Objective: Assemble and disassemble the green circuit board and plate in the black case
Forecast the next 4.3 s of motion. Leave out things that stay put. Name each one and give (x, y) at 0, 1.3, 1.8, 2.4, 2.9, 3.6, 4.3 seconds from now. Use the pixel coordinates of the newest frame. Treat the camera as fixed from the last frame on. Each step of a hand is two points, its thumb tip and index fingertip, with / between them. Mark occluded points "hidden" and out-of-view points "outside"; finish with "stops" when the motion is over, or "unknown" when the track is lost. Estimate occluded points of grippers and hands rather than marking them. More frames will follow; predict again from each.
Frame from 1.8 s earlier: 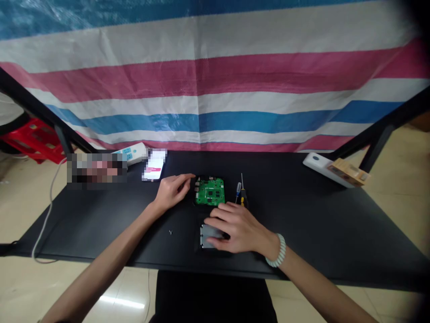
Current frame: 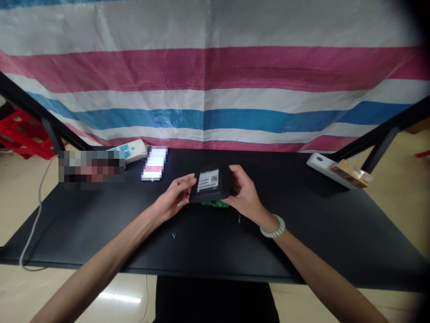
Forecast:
black case cover with white label and metal plate: (210, 185) (222, 193) (217, 193) (216, 192) (214, 194) stops
left hand: (199, 179)/(201, 178) (190, 172)/(191, 166) (210, 217)/(214, 174) (208, 210)/(211, 171) (208, 212)/(212, 173) (211, 210)/(215, 178) (209, 210)/(214, 176)
right hand: (214, 196)/(222, 172) (226, 207)/(228, 190) (222, 209)/(227, 191) (219, 210)/(224, 191) (220, 212)/(220, 189) (221, 209)/(216, 189) (220, 212)/(213, 182)

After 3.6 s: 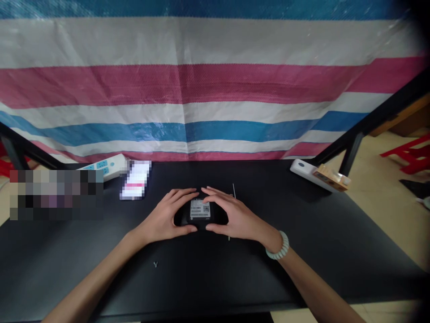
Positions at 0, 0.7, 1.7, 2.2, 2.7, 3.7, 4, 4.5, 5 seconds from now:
black case cover with white label and metal plate: (200, 212) (200, 212) (197, 207) (203, 201) (196, 201) (198, 213) (195, 220) stops
black case base with green circuit board: hidden hidden hidden (204, 203) (198, 210) hidden hidden hidden hidden
left hand: (197, 229)/(200, 192) (196, 229)/(199, 190) (194, 232)/(196, 190) (198, 223)/(185, 176) (188, 196)/(190, 198) (189, 201)/(186, 206) (180, 195)/(180, 196) (187, 205)/(189, 201) (177, 194)/(179, 195)
right hand: (208, 227)/(202, 205) (207, 230)/(198, 196) (215, 210)/(212, 183) (215, 208)/(212, 198) (216, 206)/(206, 186) (205, 235)/(200, 192) (203, 243)/(195, 201) (226, 191)/(222, 183) (252, 175)/(244, 175)

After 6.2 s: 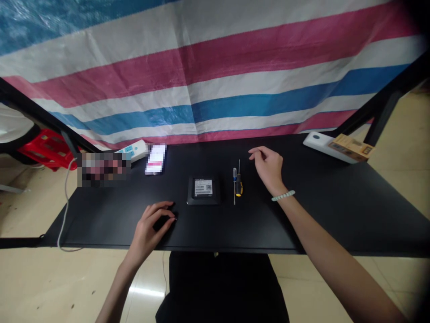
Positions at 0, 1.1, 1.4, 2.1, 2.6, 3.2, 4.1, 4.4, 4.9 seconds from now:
small silver screw: (175, 218) (188, 168) (194, 171) (196, 173) hidden hidden hidden hidden hidden
small silver screw: (173, 213) (173, 213) (173, 213) (173, 213) (173, 213) (173, 213) (173, 213) (171, 214) (185, 196)
left hand: (171, 217)/(173, 216) (189, 164)/(189, 163) (193, 167)/(193, 165) (195, 173)/(196, 174) (195, 175)/(195, 177) (194, 172)/(194, 178) (164, 209)/(168, 206) (170, 213)/(171, 212) (186, 196)/(187, 198)

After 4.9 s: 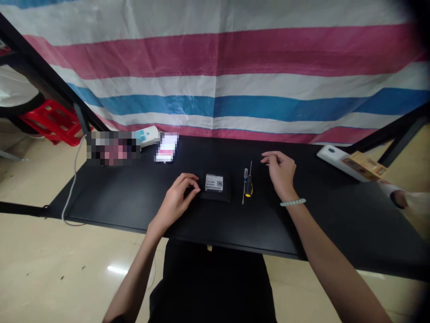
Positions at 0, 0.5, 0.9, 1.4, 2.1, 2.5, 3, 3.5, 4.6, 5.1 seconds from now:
small silver screw: (199, 188) (205, 174) (195, 157) (200, 155) (206, 167) (204, 161) (205, 166) (205, 167) (203, 183) (204, 188)
left hand: (196, 188)/(197, 190) (205, 172)/(201, 174) (197, 155)/(195, 155) (200, 157)/(200, 158) (209, 167)/(205, 167) (204, 161)/(205, 163) (205, 163)/(206, 164) (207, 164)/(205, 167) (203, 183)/(201, 184) (204, 190)/(201, 190)

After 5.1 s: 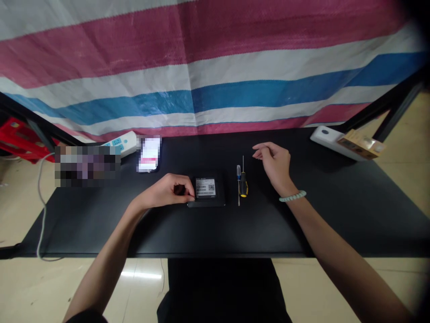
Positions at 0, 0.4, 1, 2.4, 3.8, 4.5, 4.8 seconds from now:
left hand: (195, 199)/(192, 199) (194, 200)/(191, 199) (194, 194)/(195, 191) (195, 197)/(191, 197) (201, 175)/(197, 172) (204, 215)/(206, 168) (205, 212)/(206, 168)

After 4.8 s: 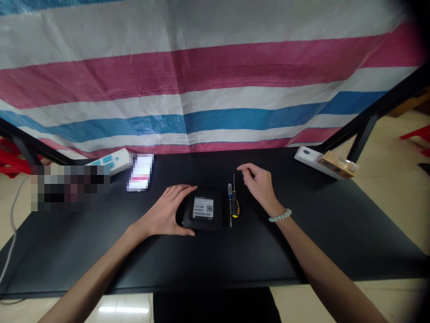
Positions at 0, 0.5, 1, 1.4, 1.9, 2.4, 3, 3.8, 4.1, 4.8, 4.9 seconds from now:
black case cover with white label and metal plate: (203, 211) (204, 208) (205, 208) (205, 209) (206, 208) (205, 209) (206, 208) (205, 209) (200, 204) (199, 207) (200, 202)
left hand: (195, 235)/(197, 187) (199, 235)/(200, 187) (200, 234)/(200, 185) (200, 238)/(198, 182) (199, 242)/(198, 182) (199, 235)/(196, 180) (200, 236)/(201, 184) (197, 232)/(203, 197) (194, 222)/(198, 192) (196, 216)/(201, 196) (195, 210)/(197, 195)
right hand: (243, 167)/(236, 170) (243, 169)/(236, 170) (242, 169)/(236, 170) (242, 169)/(236, 170) (242, 169)/(236, 170) (242, 170)/(236, 170) (243, 169)/(236, 170) (225, 190)/(218, 178) (206, 225)/(196, 194) (208, 211)/(201, 200) (206, 210)/(204, 195)

